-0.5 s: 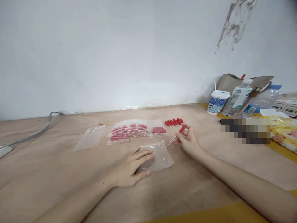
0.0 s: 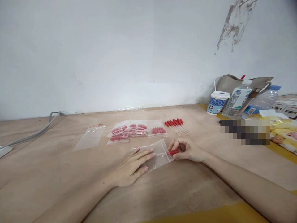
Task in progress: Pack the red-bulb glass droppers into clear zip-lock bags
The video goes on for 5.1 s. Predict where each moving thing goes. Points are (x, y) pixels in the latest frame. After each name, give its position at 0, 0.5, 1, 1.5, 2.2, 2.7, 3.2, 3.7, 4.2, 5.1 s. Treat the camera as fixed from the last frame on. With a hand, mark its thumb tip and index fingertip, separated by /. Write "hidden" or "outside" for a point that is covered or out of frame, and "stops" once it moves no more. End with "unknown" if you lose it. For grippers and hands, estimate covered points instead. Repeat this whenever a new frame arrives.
red-bulb glass dropper: (168, 154) (160, 156) (155, 160) (159, 163) stops
red-bulb glass dropper: hidden hidden hidden hidden (180, 137) (175, 142) (161, 156) (158, 160) stops
red-bulb glass dropper: hidden hidden hidden hidden hidden hidden hidden hidden (173, 127) (167, 153)
left hand: (148, 167)/(157, 155) (148, 168)/(154, 152) (149, 169)/(155, 157) (147, 165)/(150, 163) (146, 168)/(152, 164) (147, 167)/(153, 160) (147, 168)/(154, 153) (147, 166)/(155, 156) (147, 168)/(154, 157) unknown
right hand: (175, 158)/(176, 151) (168, 156)/(167, 154) (166, 156)/(162, 153) (171, 126)/(172, 128) (177, 133)/(184, 126) (178, 138)/(181, 135) (169, 154)/(168, 153) (175, 129)/(173, 130) (172, 128)/(172, 123) (173, 153)/(169, 150)

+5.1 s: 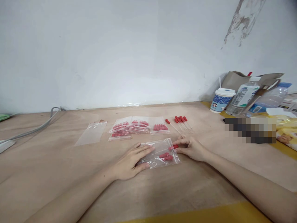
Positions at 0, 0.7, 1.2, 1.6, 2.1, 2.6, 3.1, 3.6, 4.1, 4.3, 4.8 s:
red-bulb glass dropper: (168, 150) (160, 153) stops
red-bulb glass dropper: (172, 126) (172, 126) (172, 126) (175, 120) (179, 138) (171, 145) (164, 150) (158, 150) stops
red-bulb glass dropper: (187, 123) (187, 123) (187, 123) (187, 123) (187, 123) (187, 123) (187, 123) (187, 123) (190, 122) (189, 117) (180, 133)
right hand: (174, 150)/(171, 147) (172, 160)/(169, 152) (174, 126)/(174, 126) (172, 122)/(173, 116) (177, 136)/(182, 131) (176, 144)/(175, 142) (173, 147)/(173, 140) (170, 145)/(167, 138) (189, 122)/(192, 119) (186, 118)/(187, 117) (178, 132)/(185, 126)

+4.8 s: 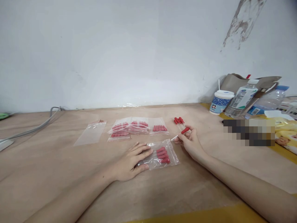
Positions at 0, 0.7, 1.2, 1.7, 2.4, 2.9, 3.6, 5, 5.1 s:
clear zip-lock bag: (158, 155) (158, 155) (158, 155) (157, 154) (157, 154) (159, 155) (166, 121) (157, 126) (157, 126)
clear zip-lock bag: (91, 134) (91, 134) (91, 134) (91, 134) (91, 134) (91, 134) (94, 131) (156, 159) (156, 159)
red-bulb glass dropper: (180, 134) (170, 145) (162, 147) (158, 147) (156, 148) (156, 148) hidden hidden hidden
red-bulb glass dropper: hidden hidden hidden hidden hidden hidden hidden (183, 117) (180, 121)
right hand: (178, 134)/(185, 127) (174, 146)/(173, 142) (171, 146)/(171, 143) (166, 144)/(167, 140) (165, 143)/(167, 138) (167, 145)/(167, 140) (175, 115)/(176, 116) (182, 117)/(182, 120) (178, 120)/(180, 118)

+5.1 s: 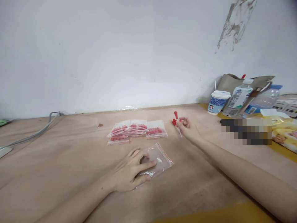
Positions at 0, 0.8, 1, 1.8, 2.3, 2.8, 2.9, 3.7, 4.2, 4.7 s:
clear zip-lock bag: (155, 161) (158, 160) (158, 160) (157, 160) (155, 158) (158, 159) (158, 159) (157, 153) stops
red-bulb glass dropper: (178, 123) (167, 153) (166, 156) (166, 159) (165, 157) (163, 161) (162, 161) (157, 159) stops
left hand: (150, 178)/(157, 164) (149, 175)/(154, 153) (149, 175)/(154, 153) (149, 175)/(155, 156) (149, 171)/(155, 160) (148, 169)/(156, 160) (149, 171)/(156, 160) (148, 166)/(154, 152) (146, 164)/(154, 156) unknown
right hand: (177, 121)/(179, 119) (174, 157)/(170, 152) (173, 161)/(171, 155) (173, 163)/(168, 159) (173, 159)/(169, 157) (172, 161)/(171, 159) (172, 161)/(170, 160) (168, 152)/(167, 155) (179, 126)/(180, 127) (175, 121)/(179, 126)

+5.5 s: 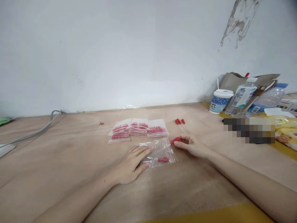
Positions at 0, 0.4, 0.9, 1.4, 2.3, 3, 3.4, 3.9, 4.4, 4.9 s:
red-bulb glass dropper: (169, 146) (169, 152) (159, 155) stops
red-bulb glass dropper: (181, 125) (181, 125) (181, 125) (181, 125) (181, 135) (174, 142) (169, 148) (157, 152) (159, 157) (159, 157)
red-bulb glass dropper: (180, 126) (180, 126) (180, 126) (180, 126) (180, 126) (180, 126) (180, 126) (180, 126) (180, 126) (178, 119)
right hand: (175, 142)/(173, 143) (173, 154)/(174, 151) (168, 153)/(165, 151) (180, 127)/(180, 127) (180, 131)/(186, 126) (175, 140)/(179, 137) (174, 147)/(174, 145) (169, 149)/(165, 148) (182, 124)/(181, 123) (176, 119)/(175, 119)

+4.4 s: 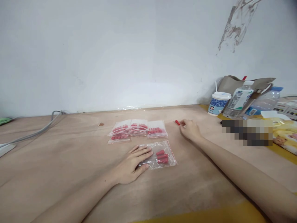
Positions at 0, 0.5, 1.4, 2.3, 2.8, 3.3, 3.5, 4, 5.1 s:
red-bulb glass dropper: (180, 125) (176, 120) (177, 140) (157, 153) stops
red-bulb glass dropper: (184, 127) (184, 127) (184, 127) (184, 127) (184, 127) (186, 134) (182, 140) (179, 138) (160, 149)
left hand: (148, 165)/(155, 153) (148, 166)/(155, 154) (148, 166)/(155, 153) (147, 166)/(150, 143) (149, 170)/(155, 155) (149, 169)/(155, 154) (149, 169)/(155, 154) (149, 167)/(154, 152) (149, 166)/(154, 149)
right hand: (181, 126)/(180, 124) (176, 120)/(174, 120) (176, 139)/(182, 138) (167, 149)/(167, 150) (185, 129)/(188, 124) (183, 132)/(185, 125) (179, 134)/(179, 124) (178, 135)/(184, 133) (163, 147)/(162, 151)

